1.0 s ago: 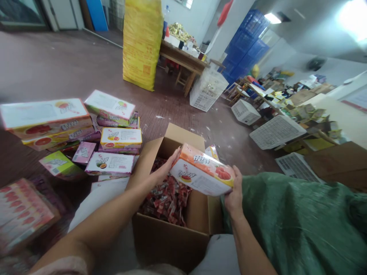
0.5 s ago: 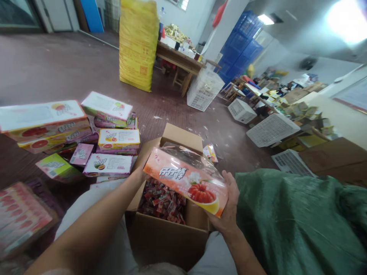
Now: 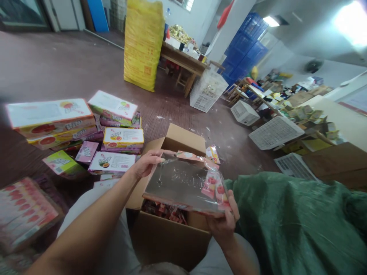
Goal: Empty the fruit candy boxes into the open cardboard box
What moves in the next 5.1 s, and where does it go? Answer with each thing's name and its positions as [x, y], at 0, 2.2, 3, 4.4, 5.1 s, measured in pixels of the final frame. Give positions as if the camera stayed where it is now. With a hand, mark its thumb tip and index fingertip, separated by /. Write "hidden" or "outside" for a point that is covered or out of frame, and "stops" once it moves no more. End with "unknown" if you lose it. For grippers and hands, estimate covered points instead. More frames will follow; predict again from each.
orange grapefruit candy box: [188, 186] [226, 160] stops
green and pink guava candy box: [106, 184] [106, 184] [106, 184] [105, 181] [186, 178]
left hand: [163, 160]/[172, 155] [171, 167]/[167, 157] [117, 191]/[113, 181] [110, 201]/[110, 183] [145, 168]/[149, 152]
right hand: [202, 206]/[217, 201] [198, 182]/[201, 177] [169, 233]/[165, 221] [172, 232]/[168, 222] [169, 208]/[165, 210]

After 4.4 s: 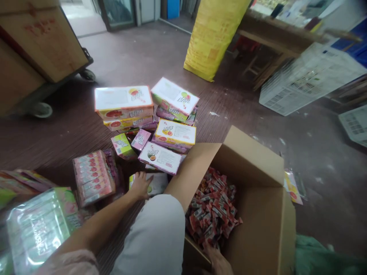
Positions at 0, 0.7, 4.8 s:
green and pink guava candy box: [149, 183] hidden [271, 214]
left hand: [148, 194]/[152, 175] [227, 247]/[223, 191] [238, 179]/[250, 193]
right hand: [203, 269]/[200, 251] [213, 255]/[204, 246] unknown

